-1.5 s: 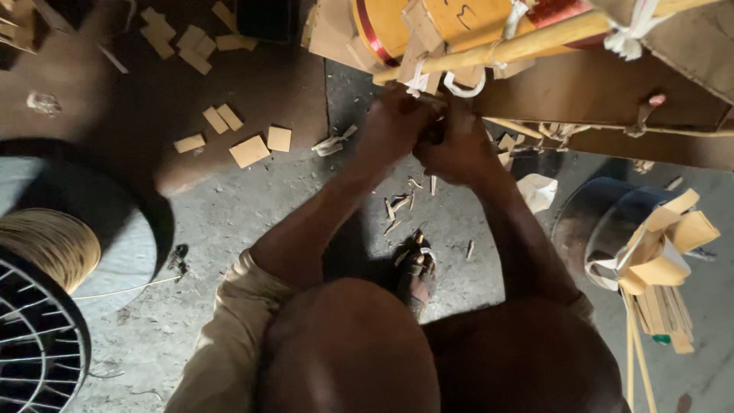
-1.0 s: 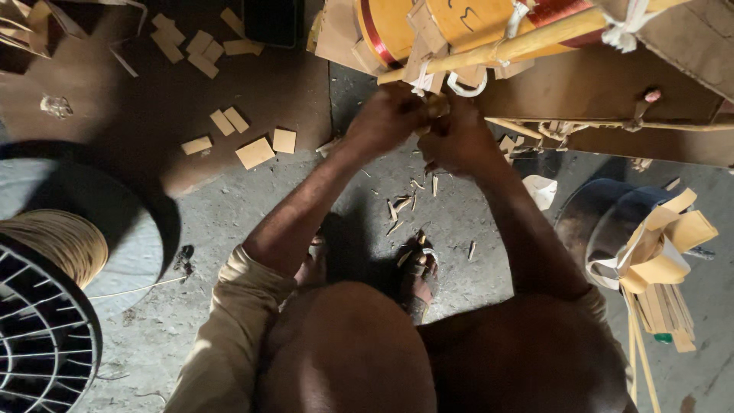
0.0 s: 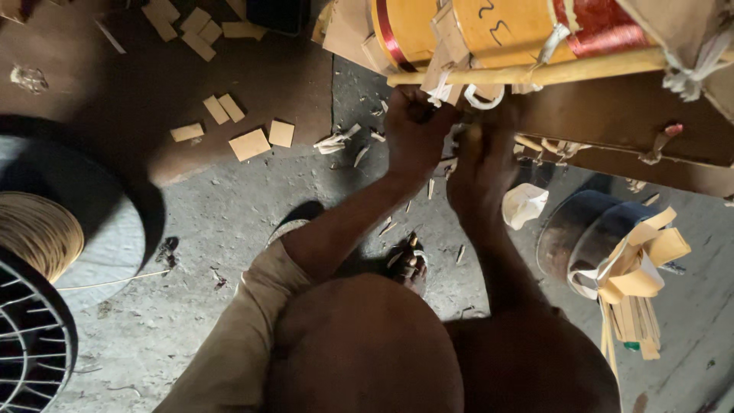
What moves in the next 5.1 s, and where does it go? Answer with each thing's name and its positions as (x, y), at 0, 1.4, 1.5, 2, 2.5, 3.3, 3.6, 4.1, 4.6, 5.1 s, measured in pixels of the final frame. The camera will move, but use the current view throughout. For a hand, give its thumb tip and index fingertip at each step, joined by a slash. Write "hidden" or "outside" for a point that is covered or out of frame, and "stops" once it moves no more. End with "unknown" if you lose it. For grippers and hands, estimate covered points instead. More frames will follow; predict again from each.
small brown paper wrapping strip: hidden (435, 109) (435, 110) (424, 102) (412, 94) (422, 107) (431, 109) (437, 109) (448, 107) hidden
left hand: (452, 104)/(431, 99) (440, 105)/(440, 108) (439, 103)/(435, 105) (426, 102)/(424, 103) (416, 92)/(413, 99) (395, 93)/(421, 101) (391, 92)/(430, 104) (397, 89)/(439, 96) (415, 98)/(438, 94) (449, 105)/(432, 100)
right hand: (475, 125)/(489, 107) (424, 124)/(438, 84) (431, 127)/(446, 89) (500, 213)/(528, 206) (495, 211)/(506, 215) (422, 156)/(433, 101) (415, 173)/(415, 129) (422, 161)/(419, 140) (456, 102)/(453, 114) (496, 115)/(498, 97)

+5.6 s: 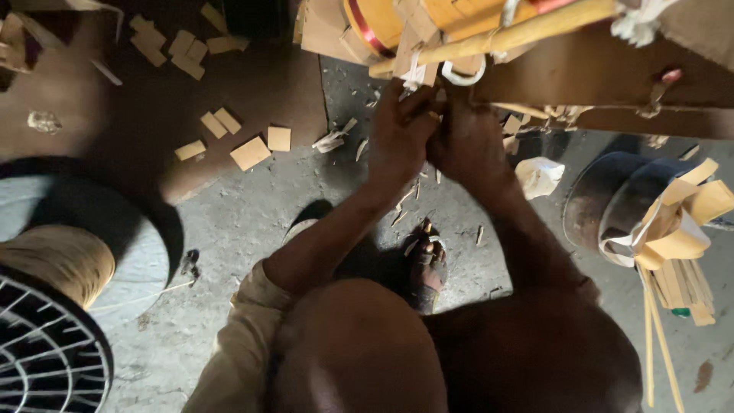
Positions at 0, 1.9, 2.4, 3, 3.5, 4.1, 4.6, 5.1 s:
long tan paper strip: (685, 218) (685, 218) outside outside (493, 268) (388, 195) (401, 190) (391, 188)
left hand: (433, 110)/(417, 75) (384, 82)/(375, 87) (356, 39)/(347, 69) (537, 270)/(548, 208) (373, 228)/(369, 221) (352, 170)/(344, 172) (358, 164)/(351, 171) (346, 151)/(343, 159)
right hand: (433, 114)/(435, 76) (547, 233)/(551, 231) unknown

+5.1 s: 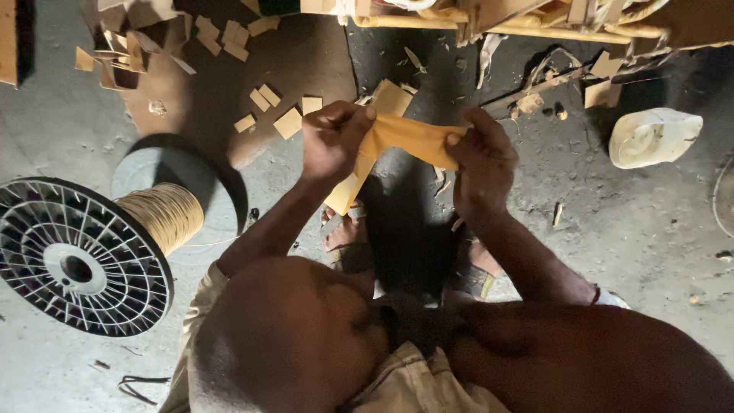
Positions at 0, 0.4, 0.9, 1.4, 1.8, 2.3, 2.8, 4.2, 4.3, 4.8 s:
long tan paper strip: (373, 140) (320, 129) stops
short tan paper piece: hidden (448, 116) (431, 159) (435, 197) (438, 193) (435, 177) hidden (484, 191) (472, 167) (404, 104)
left hand: (367, 113)/(368, 122) (301, 81)/(264, 49) (403, 161)/(407, 143) (373, 187)/(397, 187) (377, 187)/(397, 189) (408, 172)/(384, 177) (340, 241)/(367, 230) (479, 185)/(481, 175) (470, 169)/(466, 164) (406, 98)/(410, 99)
right hand: (451, 141)/(466, 112) (490, 130)/(529, 94) (471, 164)/(502, 124) (482, 202)/(477, 198) (498, 189)/(482, 187) (466, 182)/(492, 137) (436, 213)/(452, 167) (574, 174)/(607, 151) (595, 170)/(636, 152) (606, 162)/(622, 156)

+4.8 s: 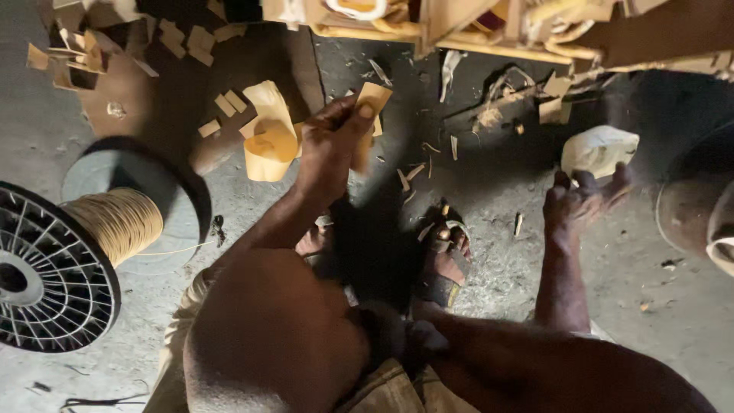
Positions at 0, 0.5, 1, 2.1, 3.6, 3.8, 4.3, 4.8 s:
short tan paper piece: (368, 115) (398, 138) (372, 142) (400, 38) outside (402, 9) (406, 12) (417, 14)
left hand: (369, 110)/(374, 110) (394, 139)/(410, 131) (373, 148)/(396, 139) (395, 20)/(416, 6) (392, 13)/(407, 6) (396, 24)/(412, 15) (410, 32)/(412, 16) (417, 26)/(423, 14)
right hand: (562, 177)/(576, 172) (433, 148)/(437, 133) (394, 135)/(403, 99) (414, 76)/(414, 27) (413, 47)/(382, 20) (408, 49)/(377, 21) (406, 32)/outside (416, 29)/(395, 5)

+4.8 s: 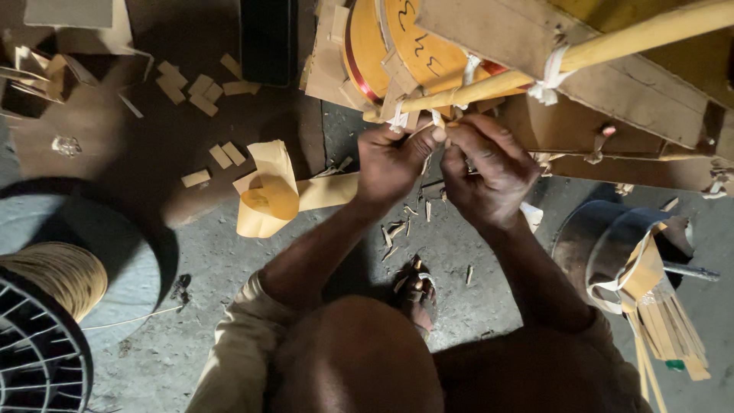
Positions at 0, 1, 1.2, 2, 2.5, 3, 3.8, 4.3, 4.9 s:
short tan paper piece: (448, 128) (459, 129) (449, 133) (443, 119) (411, 124) (384, 160) (429, 122) (420, 115) (411, 114)
left hand: (439, 133)/(442, 124) (417, 132)/(418, 120) (414, 130)/(414, 120) (405, 131)/(409, 126) (398, 128)/(395, 134) (400, 126)/(393, 128) (406, 131)/(413, 108) (404, 130)/(408, 123) (398, 132)/(402, 120)
right hand: (454, 141)/(450, 127) (458, 134)/(441, 126) (455, 185)/(446, 161) (482, 179)/(451, 162) (411, 172)/(429, 150) (391, 153)/(411, 122) (470, 139)/(466, 131) (409, 196)/(424, 187) (419, 154)/(413, 148)

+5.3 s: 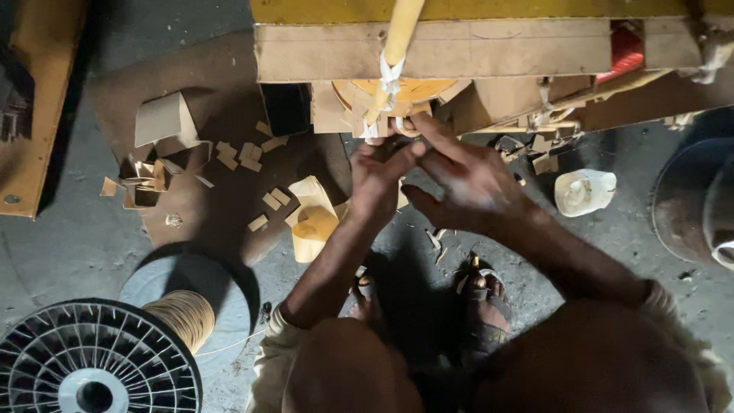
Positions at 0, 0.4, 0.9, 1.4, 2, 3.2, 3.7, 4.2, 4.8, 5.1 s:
short tan paper piece: (409, 126) (411, 135) (421, 150) (421, 131) (422, 113) (415, 130) (405, 129) (411, 127) (413, 144) (411, 141)
left hand: (415, 150)/(408, 128) (414, 142)/(407, 135) (408, 135)/(405, 126) (409, 146)/(407, 129) (405, 130)/(412, 126) (423, 140)/(417, 125) (405, 135)/(407, 142) (414, 135)/(407, 124) (406, 134)/(398, 126) (403, 132)/(396, 125)
right hand: (423, 176)/(418, 146) (429, 164)/(441, 127) (432, 157)/(436, 125) (442, 122)/(440, 102) (427, 180)/(441, 173) (443, 209)/(456, 202) (423, 137)/(409, 131) (418, 137)/(414, 144) (556, 216)/(579, 203) (553, 206)/(567, 200)

